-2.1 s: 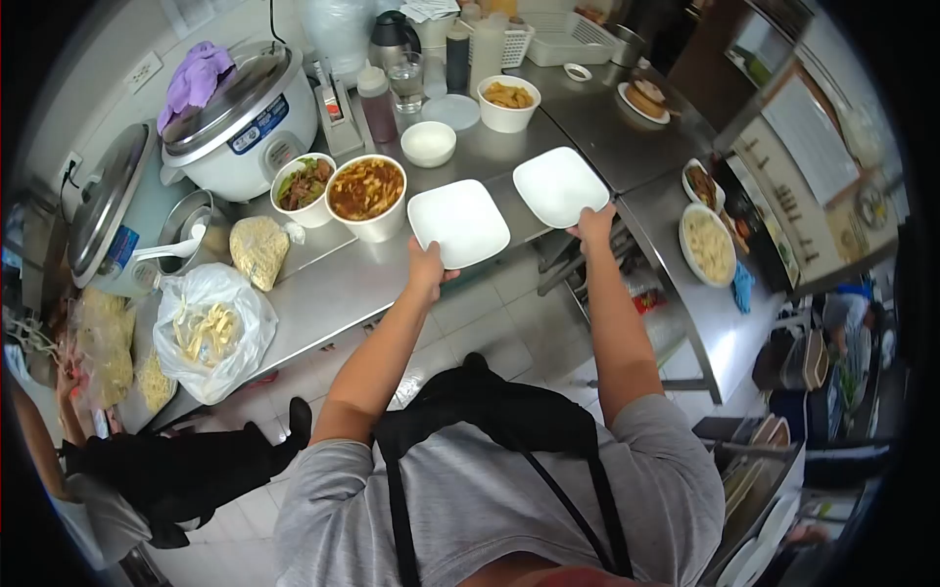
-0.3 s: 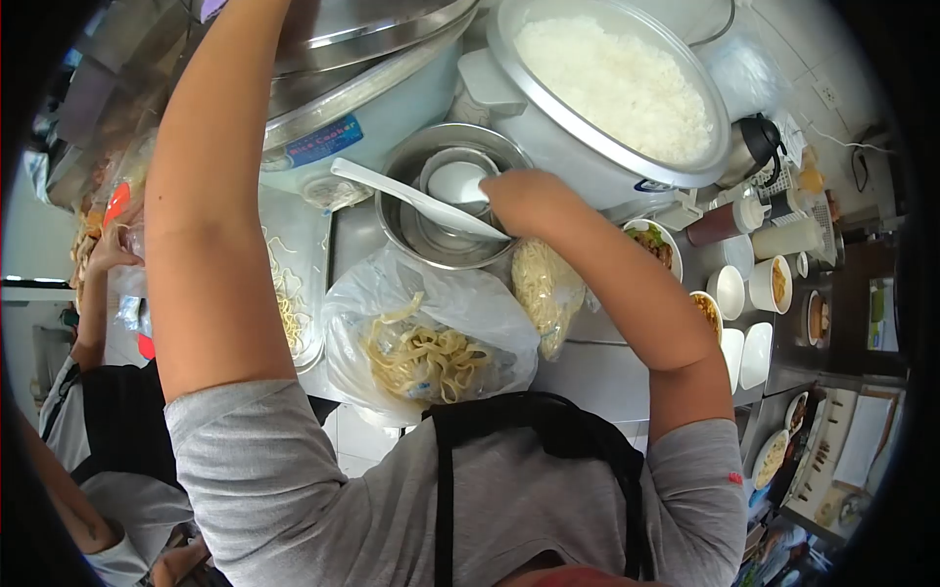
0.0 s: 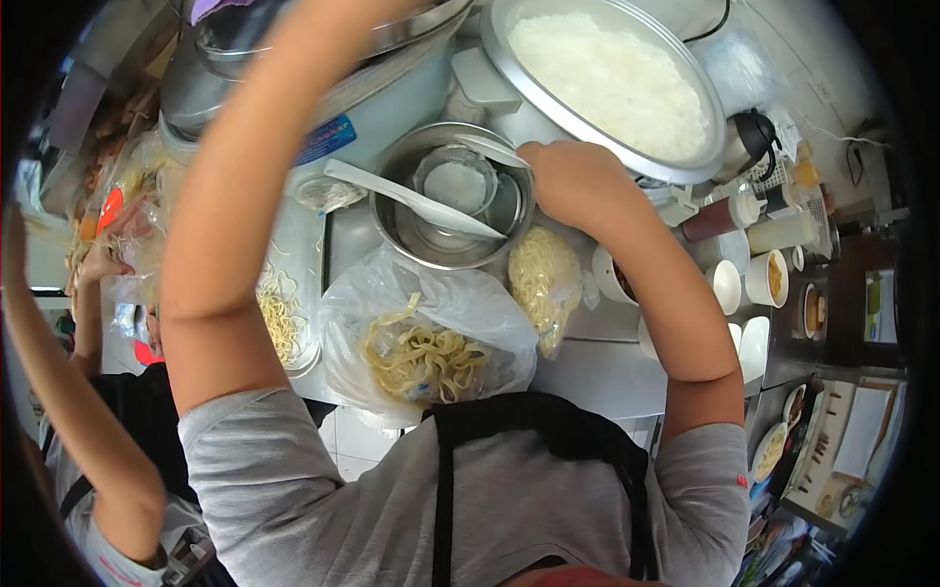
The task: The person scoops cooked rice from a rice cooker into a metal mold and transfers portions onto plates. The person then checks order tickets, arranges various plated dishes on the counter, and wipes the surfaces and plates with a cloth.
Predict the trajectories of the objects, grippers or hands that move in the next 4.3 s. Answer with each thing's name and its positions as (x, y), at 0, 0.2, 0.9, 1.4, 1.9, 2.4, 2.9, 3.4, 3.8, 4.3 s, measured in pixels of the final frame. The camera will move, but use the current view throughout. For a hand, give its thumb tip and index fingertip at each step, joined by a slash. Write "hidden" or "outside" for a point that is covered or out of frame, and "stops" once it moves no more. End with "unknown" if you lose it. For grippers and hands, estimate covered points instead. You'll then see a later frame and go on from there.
steel rice cooker lid: (331, 29) (332, 5) stops
purple cloth: (217, 9) outside stops
white rice paddle: (496, 151) (513, 161) (529, 147) (604, 104) (655, 80) (620, 120) (622, 126) (643, 75) (610, 9) (577, 77)
small metal bowl mold: (455, 182) (464, 182) (465, 172) (482, 166) (478, 151) (481, 160) (467, 164) (529, 68) (564, 17) (565, 6)
left hand: (468, 5)/outside (432, 168)/(429, 165) (447, 150)/(446, 123) (475, 184)/(493, 170) (464, 169)/(490, 151) (470, 190)/(499, 171) (446, 180)/(462, 142) (501, 62)/(520, 55) outside/(555, 3) outside
right hand: (554, 179)/(548, 175) (568, 191)/(564, 187) (582, 219)/(582, 186) (709, 70)/(702, 57) (698, 94)/(680, 77) (670, 135)/(644, 115) (661, 138)/(640, 116) (662, 84)/(645, 70) (655, 44)/(646, 17) (625, 94)/(594, 65)

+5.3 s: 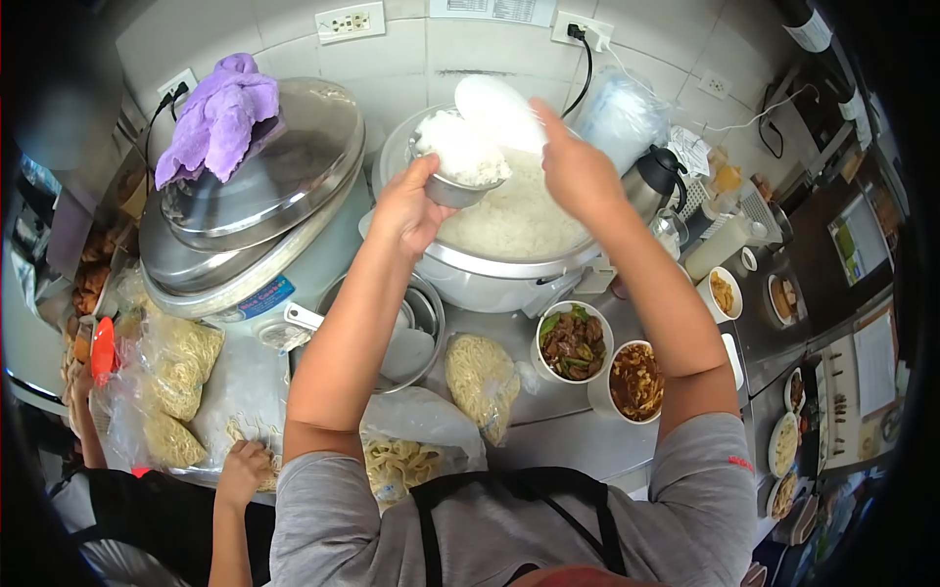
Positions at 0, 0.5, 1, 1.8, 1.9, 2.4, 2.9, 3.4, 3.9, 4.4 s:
white rice paddle: (502, 113) (496, 126) (483, 144) (518, 189) (530, 155) (578, 217) (578, 217) (578, 217) (550, 200) (523, 184)
small metal bowl mold: (460, 158) (453, 155) (447, 149) (440, 159) (473, 173) (727, 370) (725, 361) (779, 357) (735, 314) (385, 154)
thin round mold insert: hidden hidden hidden hidden hidden hidden hidden (732, 362) (731, 316) (385, 165)
left hand: (436, 156)/(452, 153) (433, 161)/(448, 151) (424, 156)/(435, 148) (411, 172)/(428, 158) (439, 186)/(458, 169) (714, 347)/(706, 347) (742, 361)/(732, 355) (725, 373)/(728, 363) (725, 286)/(710, 277) (362, 173)/(368, 161)
right hand: (549, 160)/(525, 118) (525, 160)/(505, 154) (512, 149)/(491, 150) (534, 190)/(523, 182) (548, 170)/(535, 171) (756, 376)/(731, 357) (714, 383)/(720, 363) (779, 365)/(782, 357) (763, 307)/(745, 300) (557, 179)/(556, 175)

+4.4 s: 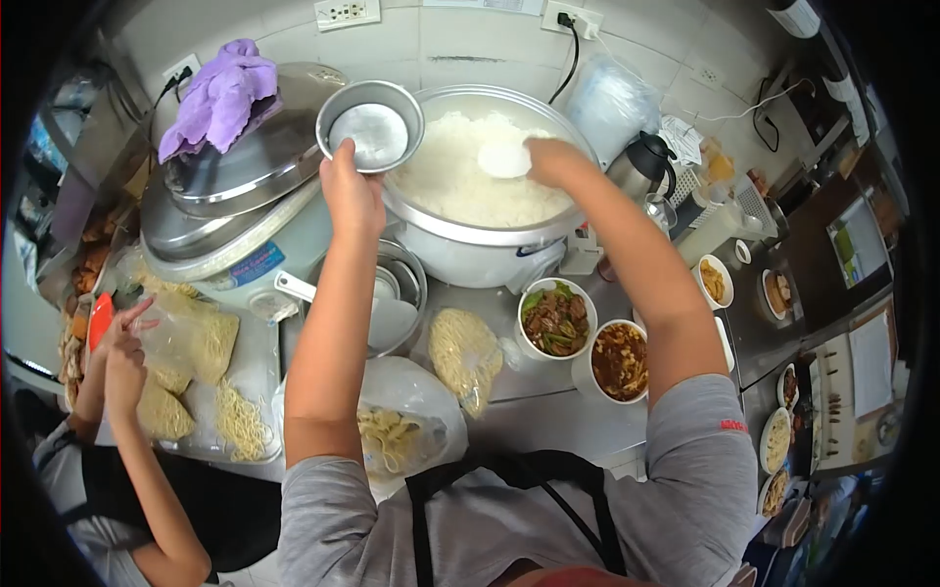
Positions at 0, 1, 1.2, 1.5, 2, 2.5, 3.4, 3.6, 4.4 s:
white rice paddle: (505, 160) (493, 212) (496, 187) (492, 110) (541, 140) (487, 201) (461, 111) (495, 74) (459, 95)
small metal bowl mold: (370, 126) (385, 135) (390, 128) (407, 128) (436, 127) (430, 120) (446, 126) (449, 122) (457, 125)
left hand: (348, 142)/(355, 133) (368, 146)/(359, 145) (368, 135)/(363, 138) (398, 132)/(398, 136) (417, 117)/(429, 121) (407, 112)/(424, 111) (419, 107)/(437, 113) (419, 105)/(440, 110) (436, 121)/(447, 117)
right hand: (539, 155)/(539, 153) (521, 205)/(515, 200) (516, 194)/(516, 192) (522, 125)/(518, 122) (569, 144)/(554, 131) (530, 199)/(504, 182) (516, 153)/(486, 120) (536, 119)/(512, 82) (481, 113)/(477, 109)

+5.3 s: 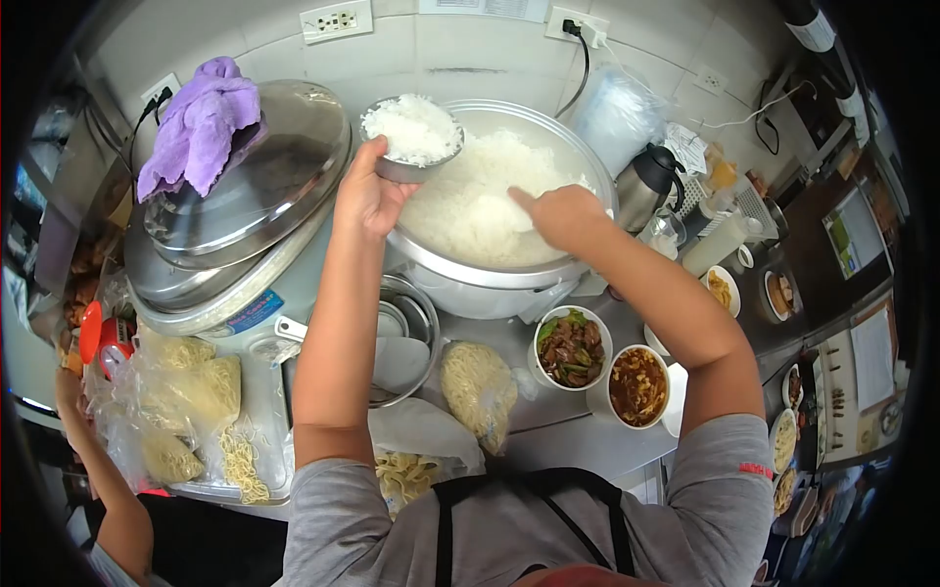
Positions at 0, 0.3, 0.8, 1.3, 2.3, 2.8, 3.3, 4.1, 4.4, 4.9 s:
white rice paddle: (504, 214) (491, 238) (500, 119) (480, 230) (471, 140) (478, 114) hidden hidden hidden hidden
small metal bowl mold: (411, 138) (401, 138) (403, 150) (393, 142) (451, 169) (451, 162) (479, 219) (662, 383) (677, 375) (735, 371)
left hand: (386, 136)/(401, 127) (366, 139)/(385, 123) (383, 150)/(392, 133) (358, 146)/(377, 127) (427, 159)/(448, 151) (429, 166)/(439, 152) (560, 269)/(557, 229) (732, 393)/(724, 374) (693, 425)/(695, 413) (715, 390)/(711, 385)
right hand: (550, 214)/(519, 185) (541, 244)/(505, 218) (549, 147)/(531, 118) (526, 222)/(499, 204) (515, 171)/(500, 155) (510, 149)/(504, 144) (665, 242)/(598, 239) (681, 414)/(684, 401) (709, 397)/(711, 384) (752, 383)/(758, 367)

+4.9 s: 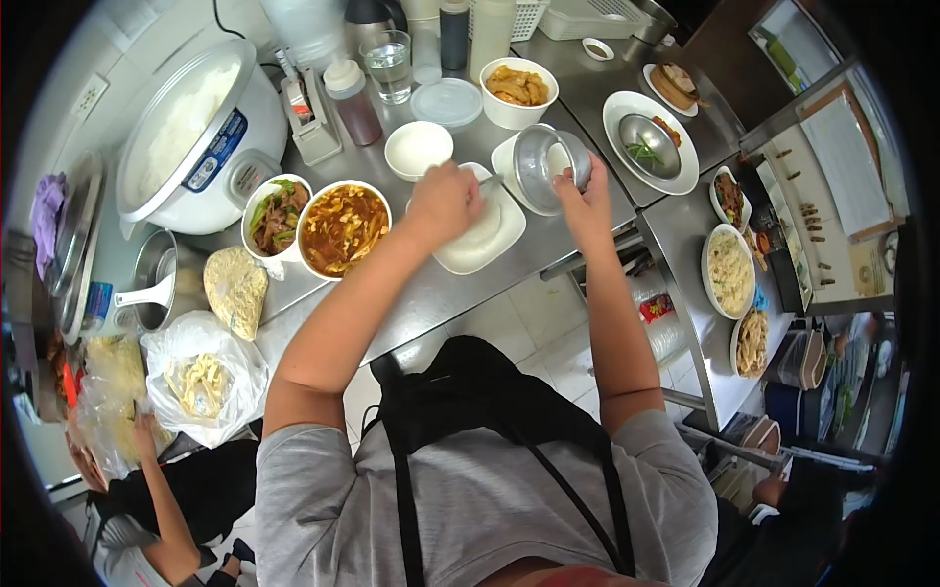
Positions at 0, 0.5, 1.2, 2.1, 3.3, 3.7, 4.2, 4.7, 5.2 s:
steel rice cooker lid: (68, 232) (68, 232) (68, 232) (68, 232) (68, 232) (75, 220) (79, 159) (197, 130) (200, 117)
purple cloth: (47, 220) (47, 220) (47, 220) (47, 220) (47, 220) (48, 214) hidden (157, 84) (163, 71)
white rice paddle: hidden hidden hidden hidden (135, 173) (125, 163) (81, 239) hidden hidden
small metal bowl mold: (551, 170) (338, 205) (163, 284) stops
thin round mold insert: (486, 186) (308, 223) hidden hidden hidden hidden hidden hidden hidden
left hand: (476, 201)/(467, 196) (257, 204)/(271, 196) (135, 259)/(112, 264) (476, 325)/(477, 322) (99, 311)/(82, 309) (50, 203)/(34, 219) unknown
right hand: (555, 176)/(575, 152) (352, 178)/(339, 186) (629, 280)/(620, 269) (592, 384)/(622, 357) (222, 342)/(224, 329) (153, 183)/(160, 171) (114, 236)/(111, 219) (160, 294)/(164, 269) (264, 331)/(268, 294)

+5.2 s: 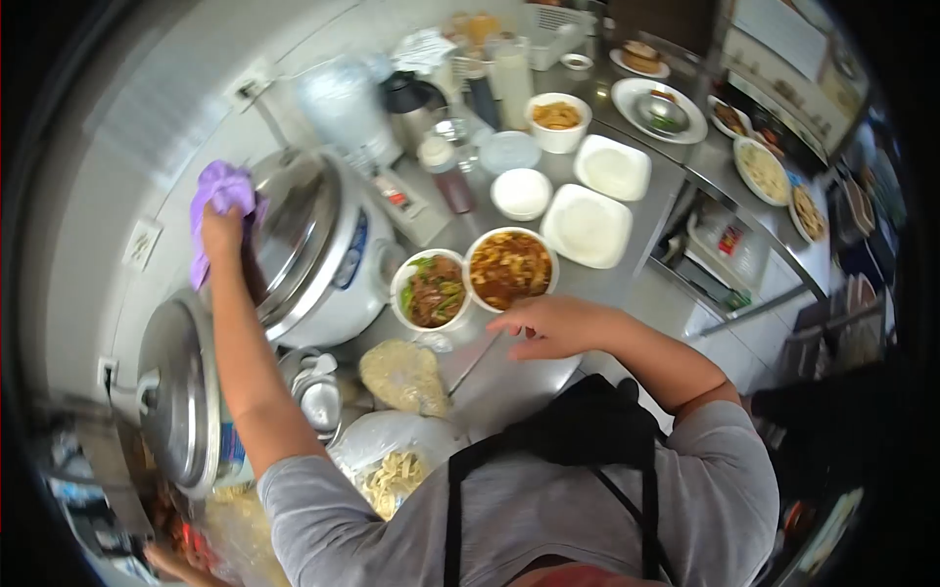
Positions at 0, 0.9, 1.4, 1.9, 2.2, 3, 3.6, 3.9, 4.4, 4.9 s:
steel rice cooker lid: (286, 238) (315, 189) (296, 207) stops
purple cloth: (222, 205) (250, 199) stops
large white plate with fried food and bowl of green beans: (660, 112) (660, 112) (660, 112) (659, 114) (653, 118) (667, 91) (810, 179) (814, 201) (804, 196) (815, 170)
blue cloth: (791, 179) (791, 179) (791, 179) (791, 179) (791, 179) (839, 248) (833, 235) (829, 246) (824, 242) (837, 159)
left hand: (234, 205)/(210, 200) (470, 143)/(405, 137) (702, 159)/(694, 166) (663, 128)/(671, 140) (664, 134)/(664, 139) (684, 101)/(677, 102) (801, 157)/(802, 162) (804, 176)/(805, 184) (794, 157)/(787, 153) (735, 159)/(723, 159)
right hand: (517, 355)/(498, 328) (773, 272)/(774, 280) (778, 203)/(766, 212) (772, 122)/(770, 125) (812, 162)/(813, 167) (839, 239)/(838, 238) (837, 228)/(829, 224) (834, 229)/(830, 228) (827, 220)/(823, 225) (841, 142)/(836, 144)

